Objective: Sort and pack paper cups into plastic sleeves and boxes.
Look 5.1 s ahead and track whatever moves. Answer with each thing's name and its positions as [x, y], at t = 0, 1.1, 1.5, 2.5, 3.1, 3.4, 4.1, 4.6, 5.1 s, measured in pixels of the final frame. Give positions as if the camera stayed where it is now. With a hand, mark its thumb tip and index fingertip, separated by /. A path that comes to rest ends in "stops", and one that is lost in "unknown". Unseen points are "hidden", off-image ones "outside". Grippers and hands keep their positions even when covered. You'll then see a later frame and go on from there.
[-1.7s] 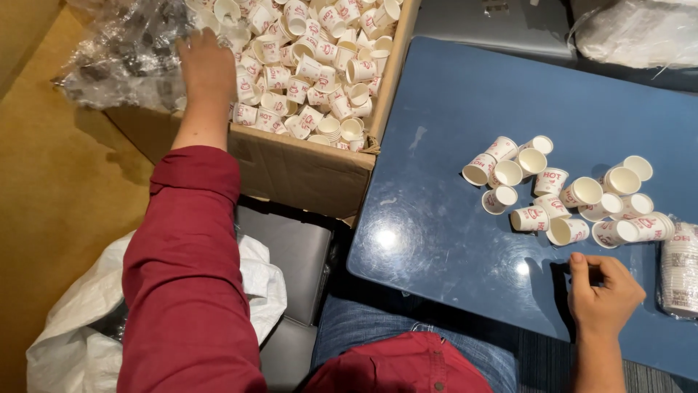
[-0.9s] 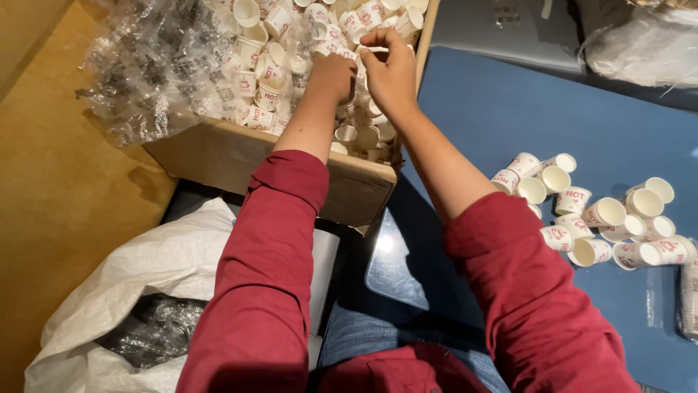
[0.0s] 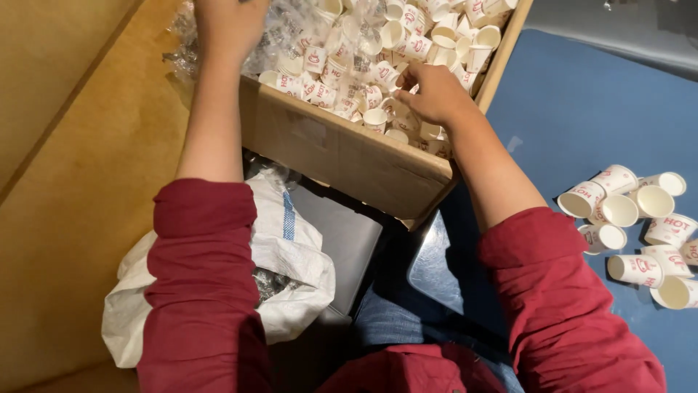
bunch of paper cups: hidden [402, 99] [392, 111] [397, 115] [406, 101] [426, 67] outside outside outside
left hand: outside [404, 60]/[374, 81] [399, 71]/[369, 115] [410, 82]/[399, 110] [420, 65]/[409, 79] [443, 33]/[429, 47] outside outside outside
right hand: [398, 91]/[406, 81] [392, 119]/[436, 85] [394, 93]/[413, 104] [383, 122]/[402, 97] [396, 110]/[422, 73] [418, 74]/[448, 43] [675, 197]/outside [679, 265]/outside outside

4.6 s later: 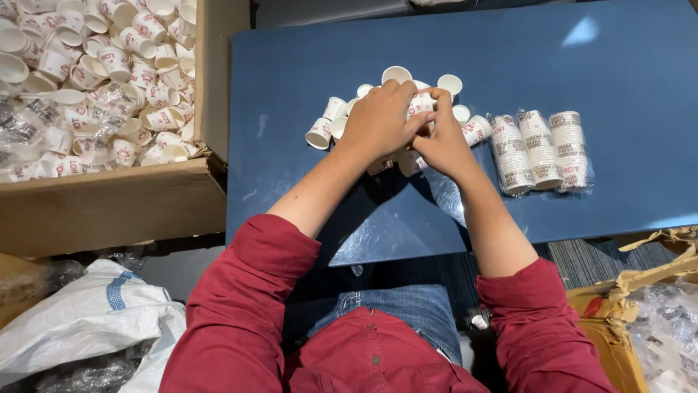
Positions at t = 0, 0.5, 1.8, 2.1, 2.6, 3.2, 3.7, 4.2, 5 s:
white paper cup with red print: hidden [394, 162] [394, 162] [394, 162] [394, 162] [394, 162] [394, 162] [403, 184] [378, 203]
white paper cup with red print: hidden [433, 171] [428, 163] [414, 157] [414, 157] [414, 157] [417, 147] [412, 155] [412, 155]
left hand: [430, 117]/[414, 92] [418, 132]/[409, 99] [384, 166]/[352, 110] [323, 124]/[300, 107] [326, 159]/[317, 157] [381, 229]/[376, 204] [395, 232]/[384, 179] [392, 229]/[381, 184] [376, 218]/[374, 186]
right hand: [408, 133]/[424, 95] [435, 124]/[441, 103] [440, 175]/[442, 166] [424, 187]/[436, 184] [419, 193]/[423, 180] [412, 196]/[412, 176] [407, 193]/[414, 163] [405, 201]/[408, 195] [389, 220]/[393, 197]

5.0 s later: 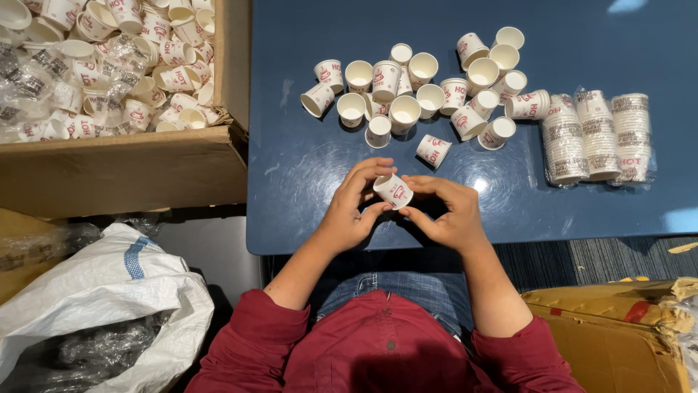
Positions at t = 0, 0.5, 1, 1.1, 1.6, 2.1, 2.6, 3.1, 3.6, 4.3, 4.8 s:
white paper cup with red print: [394, 191] [394, 201] [390, 205] [387, 209] [379, 212] stops
white paper cup with red print: [433, 151] [433, 151] [433, 151] [433, 151] [433, 151] [433, 151] [441, 139] [415, 193] [389, 208] [387, 212] [387, 206]
left hand: [390, 206]/[390, 171] [381, 207]/[396, 178] [379, 210]/[386, 191] [377, 216]/[386, 199] [373, 221]/[380, 208] [362, 224]/[377, 196] [343, 192]/[341, 174] [384, 228]/[363, 178] [392, 233]/[379, 203] [384, 225]/[376, 203] [382, 216]/[377, 198]
right hand: [402, 209]/[409, 185] [397, 209]/[406, 179] [393, 218]/[399, 190] [390, 224]/[396, 195] [386, 229]/[382, 206] [391, 225]/[398, 193] [434, 169]/[443, 150] [413, 206]/[442, 201] [391, 227]/[393, 217] [403, 232]/[406, 203] [396, 218]/[406, 203]

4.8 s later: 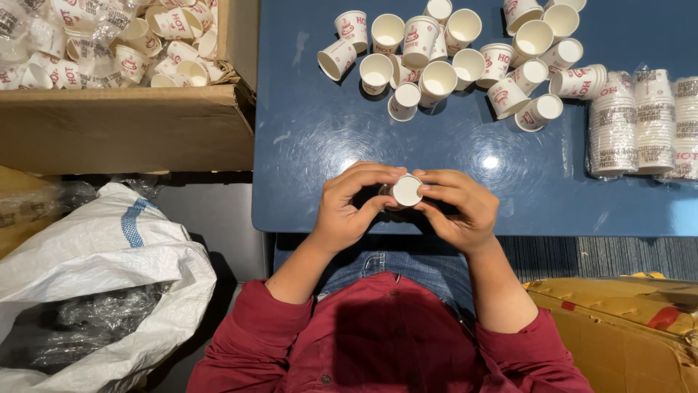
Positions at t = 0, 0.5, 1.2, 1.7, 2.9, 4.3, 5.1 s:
white paper cup with red print: [406, 191] [403, 188] [401, 193] [398, 195] [392, 187] stops
white paper cup with red print: [405, 102] [405, 102] [405, 102] [405, 102] [406, 102] [426, 148] [417, 165]
left hand: [396, 198]/[392, 179] [393, 194]/[399, 177] [389, 198]/[400, 183] [384, 203]/[395, 198] [394, 133]/[405, 108] [415, 170]/[419, 112] [399, 171]/[399, 155]
right hand: [411, 201]/[424, 186] [410, 199]/[421, 182] [407, 204]/[416, 189] [401, 212]/[411, 195] [387, 205]/[389, 172] [439, 164]/[442, 139] [421, 181]/[435, 143]

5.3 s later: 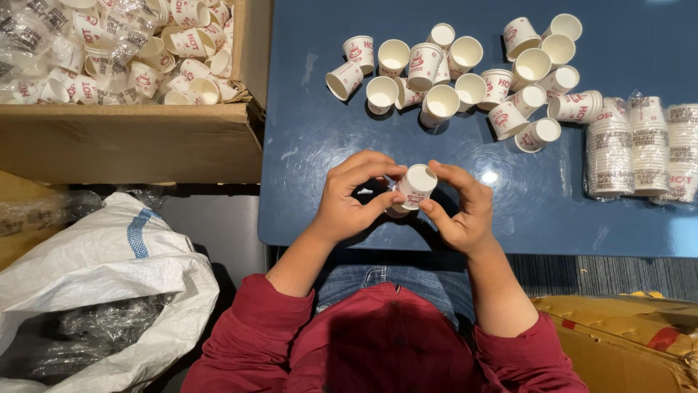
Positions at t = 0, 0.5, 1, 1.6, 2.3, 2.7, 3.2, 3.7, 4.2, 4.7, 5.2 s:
white paper cup with red print: [416, 186] [410, 197] [405, 198] [402, 202] [405, 205] [405, 205] [405, 205] [405, 205] [405, 205] hidden hidden
white paper cup with red print: [382, 95] [382, 95] [382, 95] [382, 95] [384, 92] [379, 99] [418, 175] [418, 179] [421, 186] [415, 198] [411, 199]
left hand: [402, 196]/[402, 172] [398, 206]/[402, 186] [394, 205]/[404, 185] [394, 211]/[396, 202] [395, 144]/[391, 123] [395, 151]/[389, 119] [398, 186]/[403, 162] [410, 194]/[411, 158] [411, 195]/[401, 184] [407, 214]/[410, 187] [401, 208]/[407, 189]
right hand: [421, 199]/[435, 165] [416, 206]/[419, 185] [413, 207]/[415, 185] [411, 217]/[412, 199] [465, 168]/[444, 154] [467, 176]/[445, 151] [427, 190]/[441, 173] [424, 201]/[445, 177] [429, 196]/[443, 173] [420, 207]/[427, 188] [420, 208]/[427, 197]

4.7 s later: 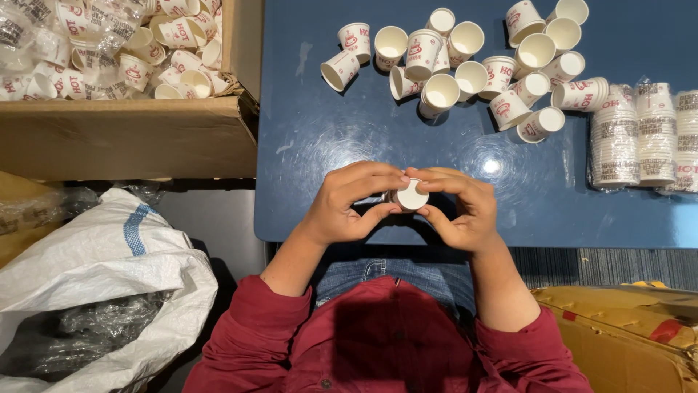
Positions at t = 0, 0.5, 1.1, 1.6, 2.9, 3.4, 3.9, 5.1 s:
white paper cup with red print: [422, 53] [422, 53] [422, 53] [422, 53] [421, 55] [426, 83] [456, 65] [441, 66]
left hand: [402, 211]/[405, 183] [396, 205]/[402, 185] [395, 210]/[397, 196] [395, 217]/[396, 204] [420, 80]/[423, 12] [430, 84]/[417, 30] [451, 103]/[438, 55] [420, 89]/[414, 39]
right hand: [415, 204]/[422, 184] [415, 204]/[422, 194] [413, 208]/[417, 202] [409, 213]/[416, 208] [417, 100]/[443, 24] [415, 110]/[430, 57] [456, 84]/[461, 52] [431, 89]/[463, 56]

